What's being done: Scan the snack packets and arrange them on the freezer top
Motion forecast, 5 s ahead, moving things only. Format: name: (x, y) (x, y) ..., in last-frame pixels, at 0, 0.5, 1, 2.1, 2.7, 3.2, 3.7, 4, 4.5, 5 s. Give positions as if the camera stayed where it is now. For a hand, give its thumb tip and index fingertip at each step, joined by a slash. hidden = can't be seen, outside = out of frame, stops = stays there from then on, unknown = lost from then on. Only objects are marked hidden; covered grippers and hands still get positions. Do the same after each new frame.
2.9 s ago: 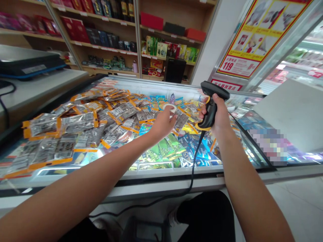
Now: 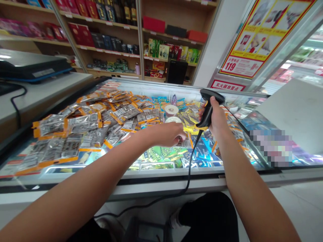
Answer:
black and yellow barcode scanner: (208, 108) (205, 122) (202, 128) hidden (200, 115) (200, 122) (203, 114) (203, 115) (200, 117) (207, 105)
orange-edged snack packet: (184, 140) (175, 120) (170, 120) hidden hidden hidden hidden hidden hidden hidden
orange-edged snack packet: hidden hidden hidden (181, 120) (184, 124) (176, 122) (174, 120) (161, 113) hidden hidden
left hand: (177, 140)/(183, 144) (175, 126)/(171, 117) (175, 125)/(168, 117) (178, 132)/(181, 121) (192, 150)/(192, 131) (191, 150)/(185, 129) (190, 146)/(183, 127) (178, 131)/(169, 125) (185, 137)/(185, 127) (188, 130)/(190, 124)
right hand: (212, 94)/(204, 107) (195, 112)/(197, 122) (191, 119)/(195, 131) unknown

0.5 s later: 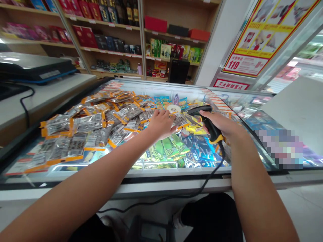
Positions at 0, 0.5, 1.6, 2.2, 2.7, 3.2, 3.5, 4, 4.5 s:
black and yellow barcode scanner: (208, 122) (205, 128) hidden (203, 115) (203, 122) (206, 114) (205, 115) (202, 116) (210, 104)
orange-edged snack packet: hidden hidden (184, 120) (187, 124) (178, 122) (176, 120) (163, 113) hidden hidden
left hand: (177, 126)/(174, 117) (177, 125)/(170, 117) (181, 132)/(183, 121) (194, 150)/(195, 131) (194, 150)/(188, 129) (192, 146)/(185, 127) (181, 131)/(171, 125) (188, 137)/(187, 127) (191, 130)/(193, 124)
right hand: (198, 111)/(200, 122) (194, 119)/(198, 131) unknown

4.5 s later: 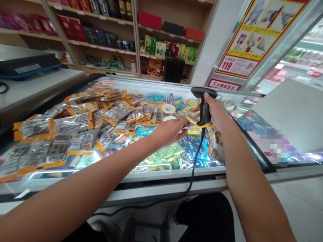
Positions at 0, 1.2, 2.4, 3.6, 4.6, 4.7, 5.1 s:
black and yellow barcode scanner: (204, 104) (199, 119) (200, 114) (212, 102) (204, 122) (204, 122) (204, 116)
orange-edged snack packet: (188, 124) (179, 120) (158, 113) hidden hidden hidden hidden
orange-edged snack packet: hidden hidden hidden (176, 124) (171, 115) stops
left hand: (185, 131)/(187, 124) (191, 154)/(184, 127) (173, 130)/(172, 121) (174, 129)/(178, 120) (187, 140)/(180, 122) stops
right hand: (204, 91)/(196, 105) (189, 110)/(193, 120) (193, 106)/(192, 110) (213, 90)/(207, 98) (191, 113)/(195, 123) (192, 113)/(196, 123) (196, 108)/(196, 115)

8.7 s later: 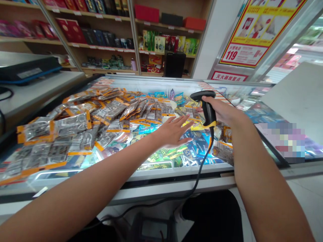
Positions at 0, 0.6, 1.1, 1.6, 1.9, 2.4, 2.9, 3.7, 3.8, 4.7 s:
black and yellow barcode scanner: (207, 108) (201, 115) (222, 114) (204, 110) (206, 106) (199, 112) (202, 114) (209, 116) (206, 114) (222, 94)
orange-edged snack packet: (184, 120) (181, 115) (168, 110) (169, 112) hidden hidden hidden hidden hidden hidden
orange-edged snack packet: hidden hidden hidden hidden (179, 116) (176, 112) (176, 113) (174, 111) (174, 111) hidden
orange-edged snack packet: hidden hidden hidden hidden hidden hidden hidden hidden (197, 122) (186, 121)
left hand: (193, 140)/(195, 123) (193, 139)/(189, 118) (187, 129)/(173, 120) (187, 132)/(191, 124) (188, 132)/(189, 120) (190, 133)/(190, 117) (191, 134)/(188, 121) (188, 131)/(191, 125) (190, 132)/(196, 127) (180, 117)/(177, 107)
right hand: (202, 98)/(200, 102) (190, 105)/(195, 116) (211, 106)/(216, 110) (198, 100)/(197, 106) (200, 97)/(199, 103) (192, 104)/(191, 107) (191, 105)/(192, 111) (199, 109)/(201, 114) (197, 104)/(198, 111) (224, 80)/(217, 89)

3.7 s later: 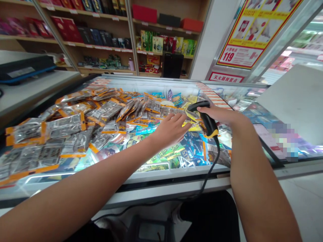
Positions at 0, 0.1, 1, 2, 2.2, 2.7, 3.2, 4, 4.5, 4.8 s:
black and yellow barcode scanner: (206, 117) (202, 114) (218, 95) (210, 120) (211, 119) (213, 119) (214, 119) (216, 119) (215, 121) (221, 101)
orange-edged snack packet: hidden (194, 123) (183, 121) (175, 111) (175, 110) (176, 111) (176, 109) (169, 107) stops
left hand: (185, 131)/(188, 125) (186, 133)/(193, 128) (177, 117)/(174, 108) (188, 138)/(183, 122) (188, 138)/(183, 122) (188, 138)/(184, 121) (186, 136)/(180, 117) (196, 144)/(188, 122) (195, 139)/(185, 119) (194, 138)/(186, 120)
right hand: (195, 110)/(198, 115) (194, 104)/(195, 112) (220, 81)/(214, 90) (196, 110)/(200, 120) (197, 109)/(201, 119) (198, 108)/(202, 118) unknown

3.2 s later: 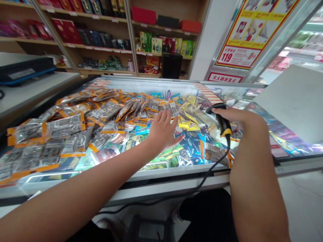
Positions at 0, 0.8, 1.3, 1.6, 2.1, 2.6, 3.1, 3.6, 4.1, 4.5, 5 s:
black and yellow barcode scanner: (210, 119) (212, 118) (211, 120) (217, 101) (247, 107) (231, 134) (224, 143) (245, 143) (206, 118) (211, 121) (214, 127)
orange-edged snack packet: (173, 110) (166, 107) (166, 107) (166, 107) (166, 107) hidden hidden hidden hidden hidden hidden
orange-edged snack packet: hidden hidden hidden hidden (212, 148) (186, 122) (183, 119) (172, 111) (168, 125) stops
orange-edged snack packet: hidden hidden hidden hidden hidden hidden hidden hidden (194, 131) (191, 123) (193, 126)
left hand: (184, 136)/(178, 117) (193, 143)/(186, 122) (192, 139)/(183, 119) (191, 137)/(184, 120) (203, 165)/(201, 147) (192, 150)/(188, 127) (190, 147)/(186, 123) (183, 137)/(177, 122) (200, 168)/(200, 141) (201, 162)/(197, 135) (201, 162)/(197, 135)

